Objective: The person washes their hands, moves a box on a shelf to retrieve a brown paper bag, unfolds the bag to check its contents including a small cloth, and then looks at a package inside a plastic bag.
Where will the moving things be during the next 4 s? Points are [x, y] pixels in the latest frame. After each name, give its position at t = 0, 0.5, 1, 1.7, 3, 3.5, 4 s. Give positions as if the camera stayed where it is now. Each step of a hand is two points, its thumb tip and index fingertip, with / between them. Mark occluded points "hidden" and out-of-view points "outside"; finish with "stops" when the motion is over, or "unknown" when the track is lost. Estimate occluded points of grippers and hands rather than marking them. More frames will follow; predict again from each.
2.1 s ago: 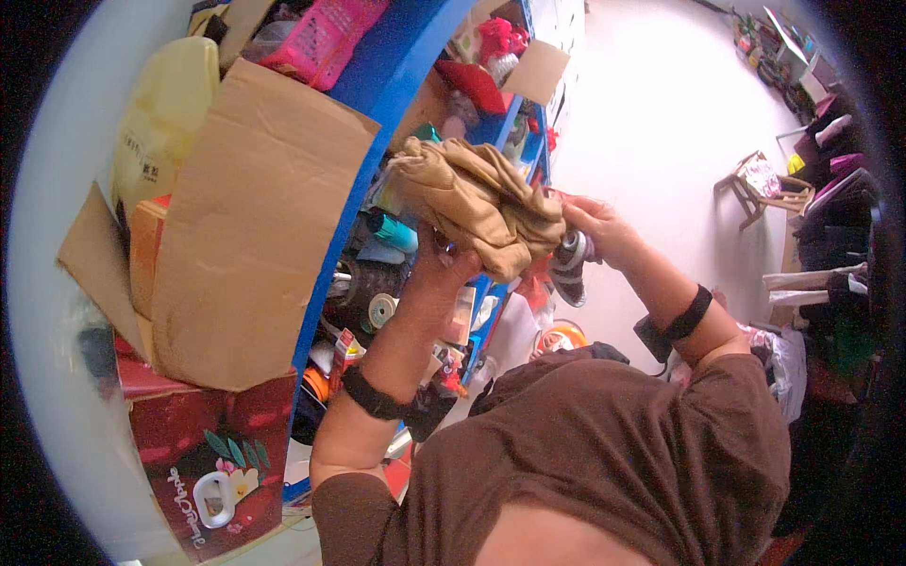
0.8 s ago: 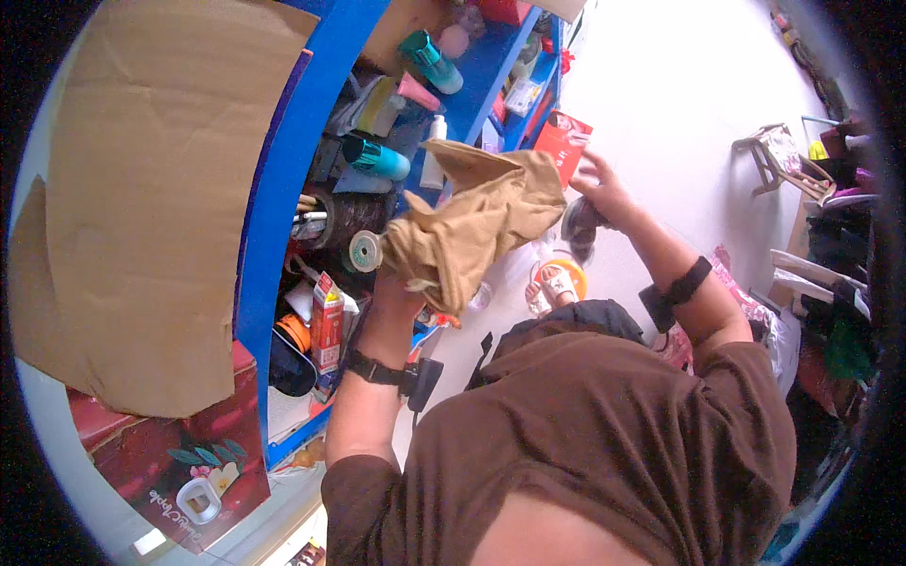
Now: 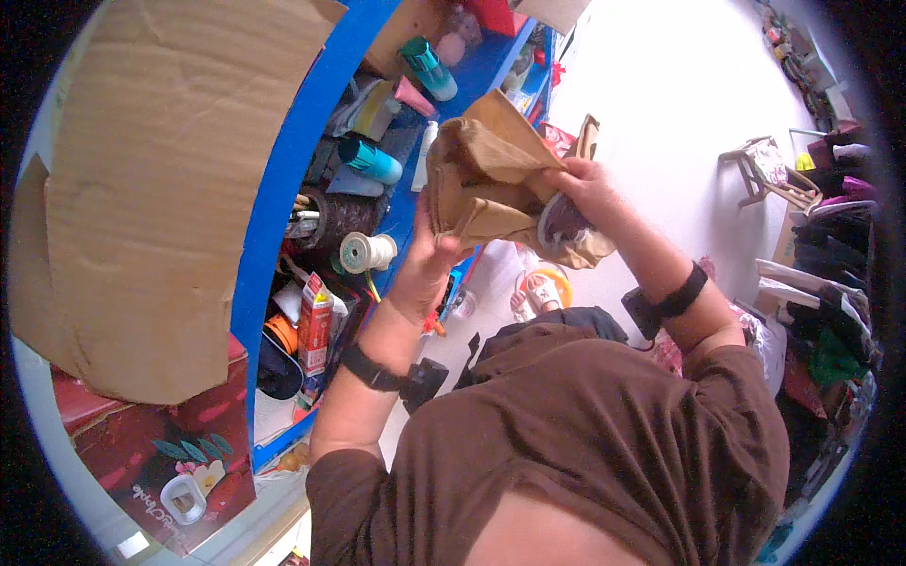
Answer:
large tan cloth: [498, 181] [505, 212] [511, 198] [511, 190] [624, 171] [623, 198] [619, 205]
small dark gray-purple cloth: [563, 222] [591, 192] [599, 233] [563, 239] [726, 170] [670, 212] [663, 225]
left hand: [462, 223]/[454, 186] [446, 240]/[447, 196] [433, 209]/[441, 195] [507, 221]/[509, 216] [431, 249]/[427, 246] [424, 294]/[430, 305] [472, 289]/[471, 283]
right hand: [545, 180]/[545, 184] [587, 143]/[596, 137] [610, 191]/[608, 182] [519, 217]/[544, 219] [722, 130]/[722, 131] [665, 177]/[666, 173] [664, 187]/[665, 186]

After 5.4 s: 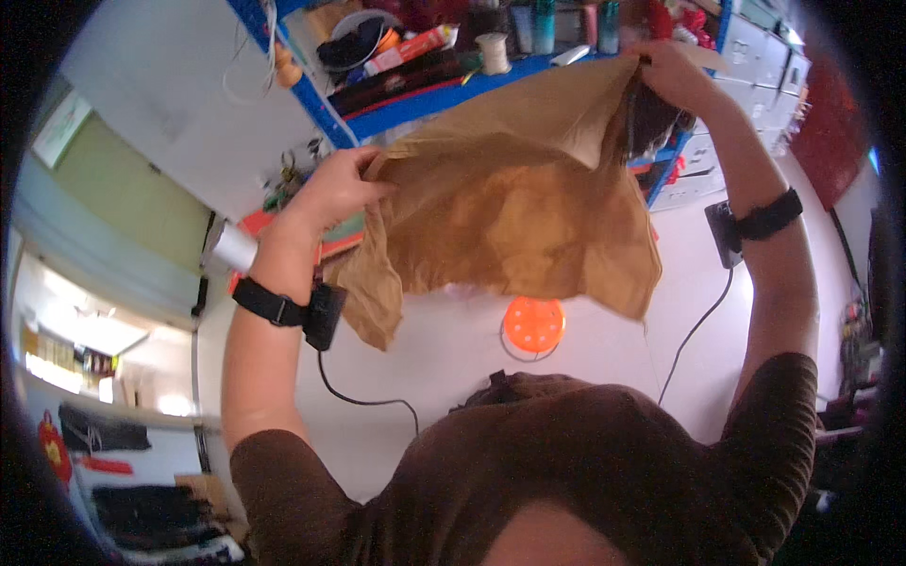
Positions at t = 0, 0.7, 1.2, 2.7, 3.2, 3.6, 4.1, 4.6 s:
large tan cloth: [507, 205] [334, 333] [268, 410] [293, 399] [236, 382] [203, 388] [175, 347] [163, 319]
small dark gray-purple cloth: [651, 123] [556, 393] [494, 314] [343, 270] [246, 281] [204, 298] [189, 272] [186, 254]
left hand: [373, 166]/[382, 154] [195, 249]/[212, 232] [180, 390]/[163, 364] [260, 468]/[269, 459] [236, 458]/[241, 457] [207, 465]/[211, 464] [164, 424]/[165, 424] [153, 367]/[153, 368]
right hand: [640, 54]/[625, 42] [518, 351]/[510, 343] [449, 289]/[448, 271] [314, 243]/[317, 242] [219, 267]/[223, 272] [190, 294]/[191, 293] [176, 262]/[177, 262] [177, 241]/[180, 241]

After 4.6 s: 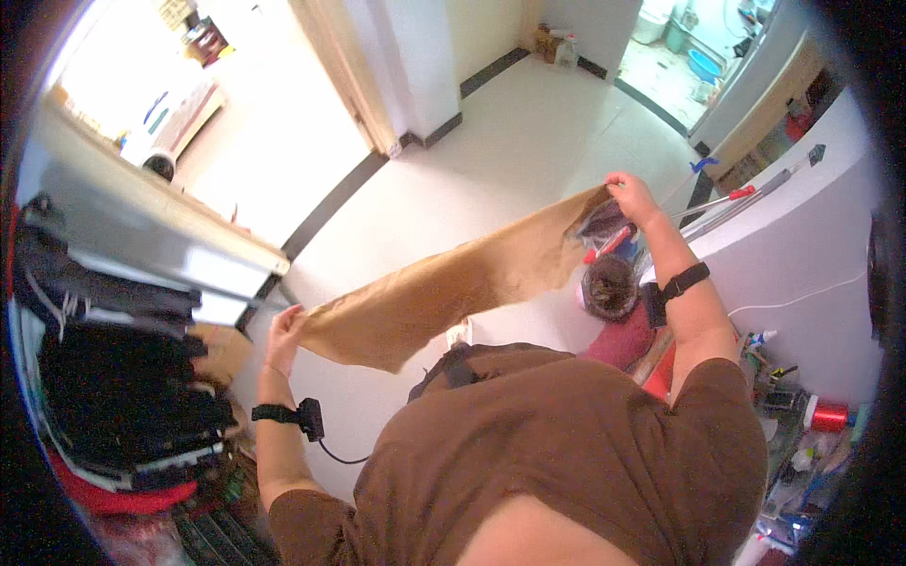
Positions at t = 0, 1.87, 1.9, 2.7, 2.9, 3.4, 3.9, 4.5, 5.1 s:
large tan cloth: [446, 283] [586, 16] [585, 15] outside outside outside outside outside outside
small dark gray-purple cloth: [603, 224] [606, 22] [605, 21] outside outside outside outside outside outside
cream door with metal handle: [488, 31] [488, 31] [488, 31] outside outside outside outside outside [300, 3]
left hand: [318, 327]/[306, 309] outside outside outside outside outside outside outside outside
right hand: [612, 182]/[610, 181] [600, 10]/[603, 16] [600, 9]/[603, 14] outside outside outside outside outside outside

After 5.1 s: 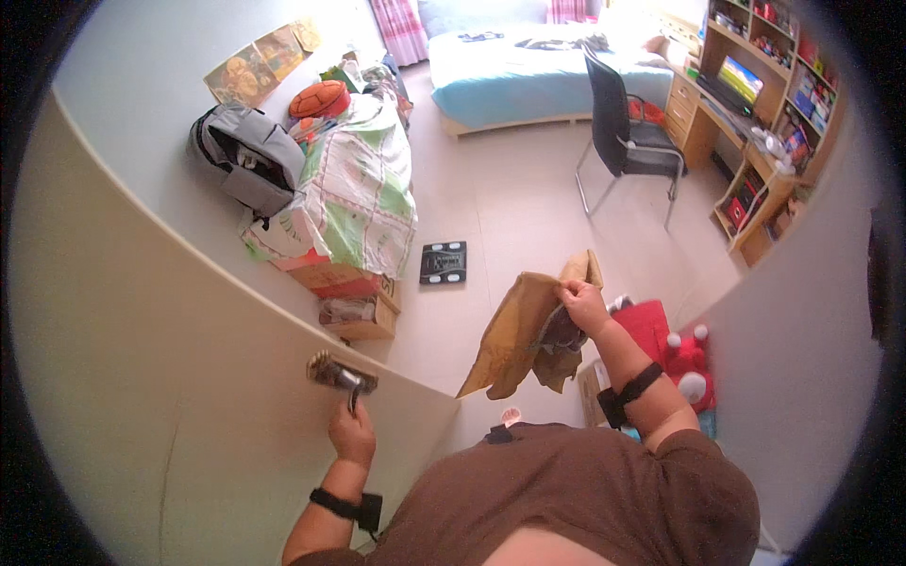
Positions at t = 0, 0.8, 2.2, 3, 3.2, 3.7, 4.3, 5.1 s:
large tan cloth: [527, 328] [485, 200] [441, 82] [424, 46] [423, 40] [417, 38] [409, 41] [396, 38]
small dark gray-purple cloth: [561, 333] [511, 185] [473, 70] [444, 30] [437, 24] [429, 20] [419, 21] [404, 23]
cream door with metal handle: [191, 410] [307, 520] hidden hidden hidden hidden hidden [351, 26]
white garment: hidden hidden [367, 73] [367, 73] [367, 73] [367, 73] [367, 67] [353, 47]
left hand: [360, 398]/[356, 399] [425, 547]/[418, 553] [418, 72]/[421, 73] [399, 61]/[401, 64] [392, 67]/[391, 69] [378, 73]/[370, 73] [368, 80]/[365, 82] [346, 63]/[343, 73]
right hand: [558, 288]/[557, 288] [495, 157]/[498, 164] [460, 65]/[460, 64] [440, 22]/[440, 24] [432, 18]/[432, 19] [425, 14]/[426, 15] [415, 13]/[414, 14] [399, 19]/[397, 20]

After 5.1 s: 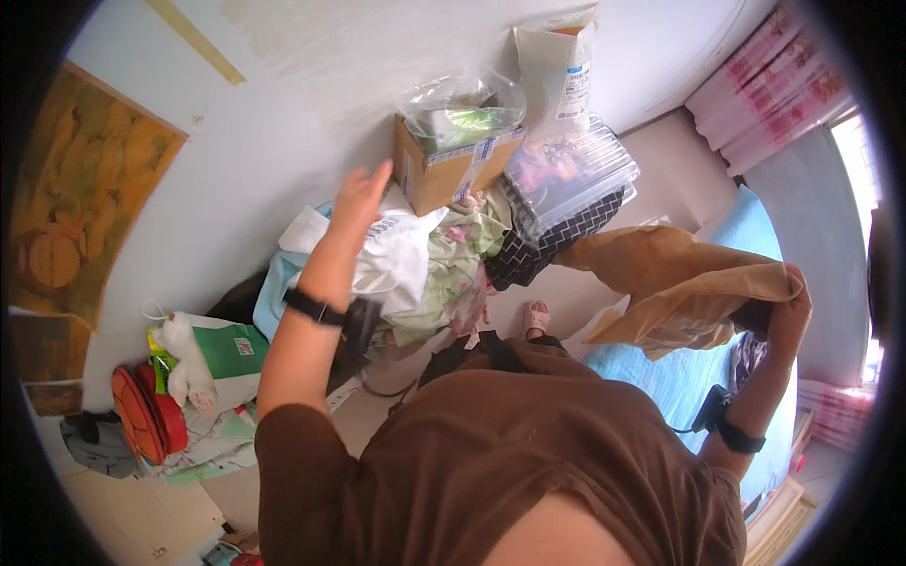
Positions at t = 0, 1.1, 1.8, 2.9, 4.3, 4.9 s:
large tan cloth: [672, 287] [669, 230] [655, 222] [674, 231] [583, 165] [579, 173]
small dark gray-purple cloth: [752, 318] [744, 230] [733, 205] [748, 224] [601, 87] [596, 98]
cardboard box with plastic bag inside: [456, 153] [432, 180] [281, 272] [291, 263] [284, 260] [289, 255]
left hand: [406, 152]/[387, 161] [370, 203]/[381, 198] [248, 309]/[258, 301] [230, 304]/[232, 307] [244, 310]/[237, 318] [252, 308]/[241, 325]
right hand: [776, 279]/[776, 265] [764, 194]/[760, 181] [741, 156]/[733, 143] [756, 178]/[751, 167] [572, 61]/[555, 49] [577, 62]/[561, 42]

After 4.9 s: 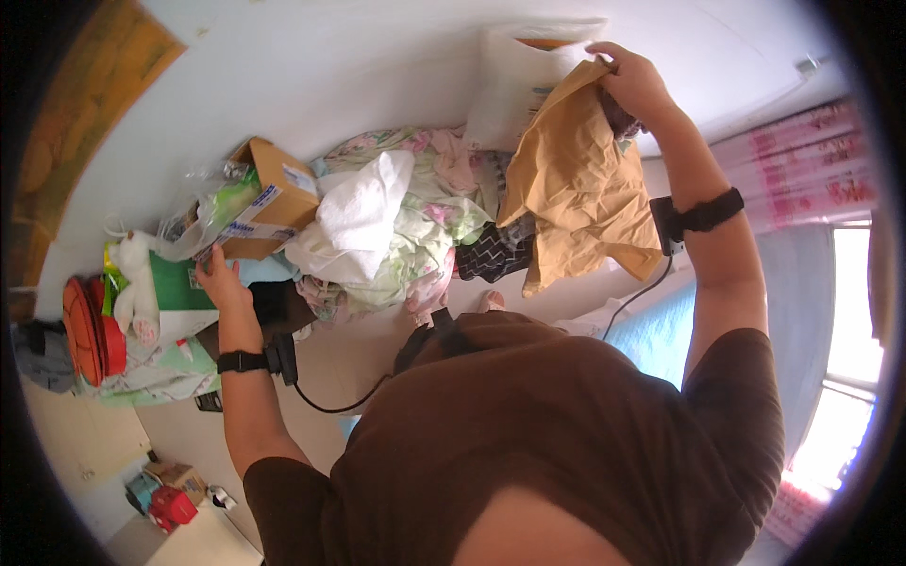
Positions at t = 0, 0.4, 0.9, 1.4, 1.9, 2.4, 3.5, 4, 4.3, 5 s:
large tan cloth: [580, 184] [656, 198] [686, 240] [702, 215] [729, 222] [727, 200] [775, 233] [810, 227] [797, 252] [801, 249]
small dark gray-purple cloth: [620, 116] [756, 185] [769, 239] [789, 233] [803, 240] [777, 275] [813, 242] [813, 260] [812, 269] [811, 287]
cardboard box with plastic bag inside: [259, 201] [241, 217] [270, 207] [315, 206] [315, 206] hidden hidden hidden hidden hidden
left hand: [212, 249]/[198, 265] [219, 246]/[200, 256] [230, 255]/[212, 262] [338, 233]/[338, 220] [689, 177]/[679, 150] [754, 100]/[750, 97] [755, 217]/[752, 226] [780, 191]/[792, 181] [785, 218]/[782, 218] [800, 228]/[800, 235]
right hand: [612, 75]/[602, 51] [793, 175]/[790, 164] [781, 183]/[781, 175] [814, 190]/[809, 187] [831, 198]/[825, 194] [792, 239]/[794, 235] [821, 225]/[819, 217] [836, 262]/[836, 258] [833, 279]/[833, 274] [811, 286]/[811, 283]

